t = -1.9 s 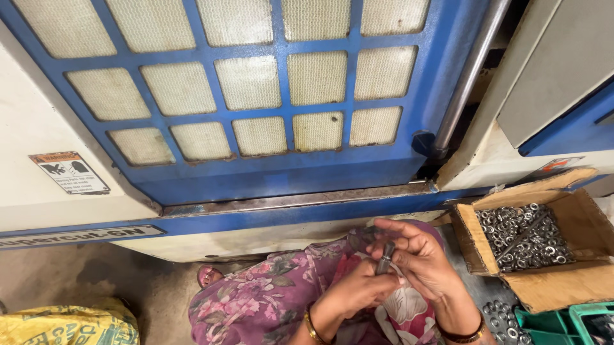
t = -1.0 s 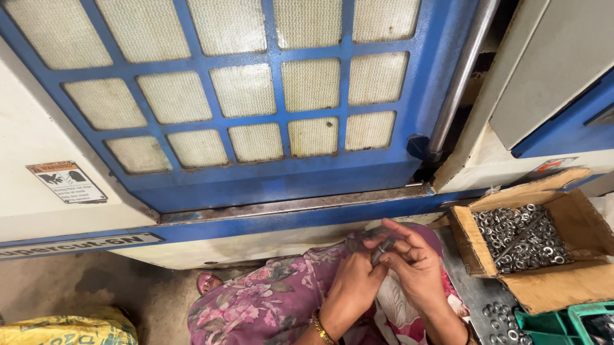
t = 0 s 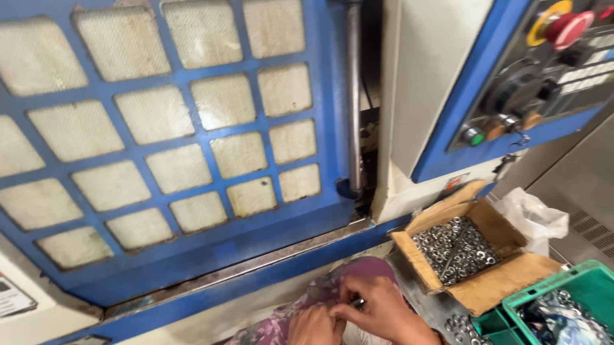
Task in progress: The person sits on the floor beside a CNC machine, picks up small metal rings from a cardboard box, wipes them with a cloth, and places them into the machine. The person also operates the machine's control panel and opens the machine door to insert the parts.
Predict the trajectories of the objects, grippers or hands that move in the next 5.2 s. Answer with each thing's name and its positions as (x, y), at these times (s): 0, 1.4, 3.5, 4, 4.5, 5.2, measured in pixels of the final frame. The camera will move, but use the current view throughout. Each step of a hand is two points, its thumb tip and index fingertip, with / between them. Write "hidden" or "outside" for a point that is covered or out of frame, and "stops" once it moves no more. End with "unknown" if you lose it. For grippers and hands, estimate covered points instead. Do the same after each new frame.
metal plug gauge rod: (355, 304) (377, 300) hidden hidden hidden (322, 188)
left hand: (341, 318)/(334, 311) (401, 308)/(388, 318) unknown
right hand: (335, 309)/(348, 300) outside outside outside outside outside

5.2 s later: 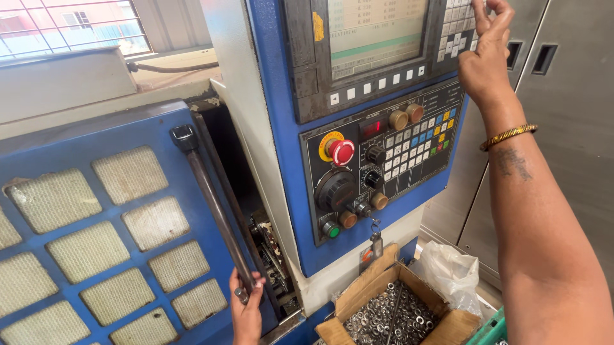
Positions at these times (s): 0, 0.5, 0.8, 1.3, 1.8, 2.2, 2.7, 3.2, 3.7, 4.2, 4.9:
metal plug gauge rod: (242, 295) (244, 290) (245, 291) (248, 290) (250, 288) (251, 287) (253, 288) stops
left hand: (258, 282)/(242, 264) (261, 280)/(253, 268) (262, 281)/(254, 270) (263, 279)/(257, 270) (265, 277)/(258, 268) (267, 278)/(259, 269) (268, 278)/(259, 269) (268, 277)/(260, 268) (268, 278)/(261, 270) (269, 278)/(262, 269) (271, 283)/(261, 269)
right hand: (470, 56)/(488, 2) (481, 63)/(482, 18) (483, 59)/(487, 10) (491, 27)/outside (505, 26)/outside (421, 132)/(406, 88) (420, 132)/(413, 86) (425, 114)/(424, 82) (435, 114)/(425, 75) (459, 153)/(453, 103) (422, 221)/(418, 189)

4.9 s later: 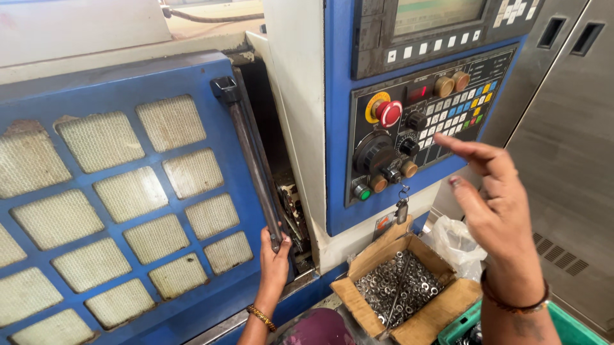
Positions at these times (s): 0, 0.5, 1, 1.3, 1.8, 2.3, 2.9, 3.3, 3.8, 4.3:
metal plug gauge rod: (275, 242) (287, 294) (304, 333) (315, 334) (355, 344) outside hidden hidden hidden hidden
left hand: (289, 238)/(279, 225) (298, 273)/(274, 248) (322, 317)/(299, 275) (323, 318)/(311, 278) outside/(337, 321) outside outside outside outside outside
right hand: (456, 181)/(458, 150) (354, 291)/(343, 277) (312, 339)/(299, 330) (317, 341)/(307, 330) (350, 339)/(342, 322) (391, 342)/(385, 337) outside outside outside (381, 282)/(382, 281)

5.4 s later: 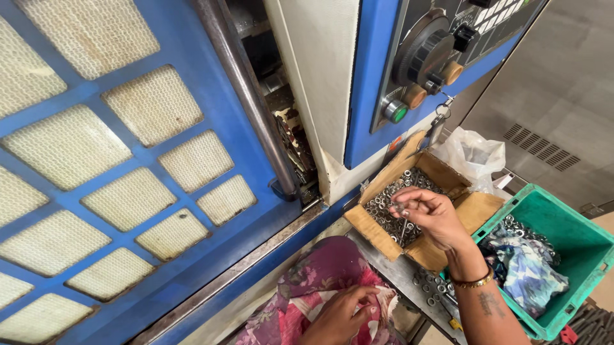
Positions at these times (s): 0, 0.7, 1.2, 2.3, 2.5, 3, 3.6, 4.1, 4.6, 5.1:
small metal ring: (399, 207) (409, 189) hidden hidden hidden hidden hidden hidden hidden hidden
small metal ring: hidden hidden hidden (395, 190) (395, 192) (412, 180) hidden hidden hidden hidden
left hand: (371, 311)/(374, 290) (372, 318)/(376, 299) (370, 317)/(373, 298) (376, 316)/(377, 299) (376, 316)/(378, 299) (375, 320)/(378, 302) stops
right hand: (405, 212)/(401, 201) (416, 193)/(410, 185) (405, 198)/(401, 195) (396, 187)/(389, 189) (395, 189)/(389, 190) (413, 175)/(410, 177) (395, 188)/(396, 184) (387, 190)/(390, 189) (394, 186)/(393, 189) (395, 196)/(390, 196)

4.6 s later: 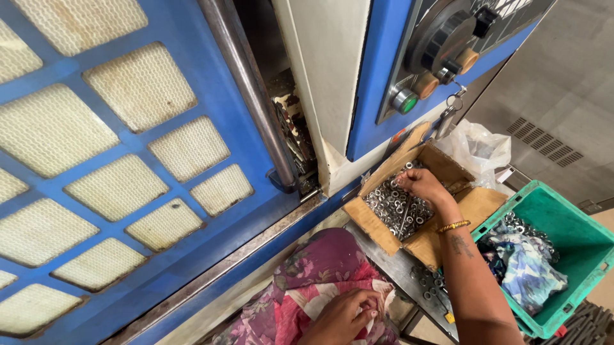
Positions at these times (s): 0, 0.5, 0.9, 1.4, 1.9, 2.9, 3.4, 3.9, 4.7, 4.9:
small metal ring: (399, 179) (395, 191) (399, 188) (418, 183) (414, 191) hidden hidden hidden hidden hidden
left hand: (374, 315)/(378, 298) (373, 314)/(376, 298) (372, 317)/(375, 300) (372, 317)/(376, 301) (375, 306)/(378, 291) (383, 251)/(384, 229) stops
right hand: (395, 178)/(394, 181) (396, 188)/(391, 188) (403, 187)/(398, 187) (420, 182)/(416, 183) (414, 189)/(411, 191) (423, 196)/(413, 190) (421, 197)/(413, 192) (417, 199)/(410, 193) (412, 196)/(410, 192) (411, 196)/(410, 191)

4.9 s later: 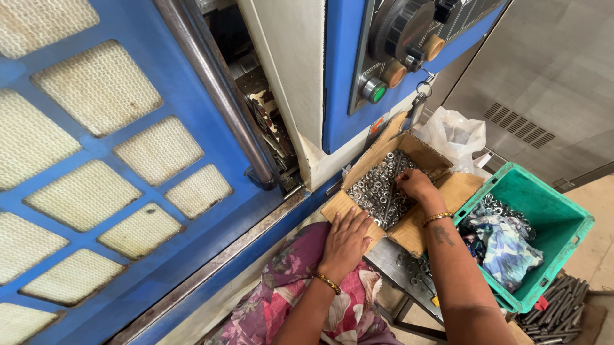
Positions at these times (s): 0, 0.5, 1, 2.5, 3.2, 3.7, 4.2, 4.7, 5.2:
small stack of metal rings: hidden hidden hidden hidden (374, 188) (375, 199) (377, 201) (377, 206) (377, 206)
left hand: (370, 238)/(370, 218) (370, 239)/(370, 218) (369, 239)/(370, 218) (370, 240)/(369, 218) (369, 238)/(369, 217) (372, 204)/(372, 191) (377, 209)/(369, 179) stops
right hand: (395, 185)/(393, 180) (391, 181)/(386, 178) (390, 189)/(371, 176) (368, 203)/(366, 193) (370, 195)/(367, 184) (377, 205)/(379, 198) (380, 208)/(377, 194) (379, 212)/(379, 200) (379, 211)/(380, 201)

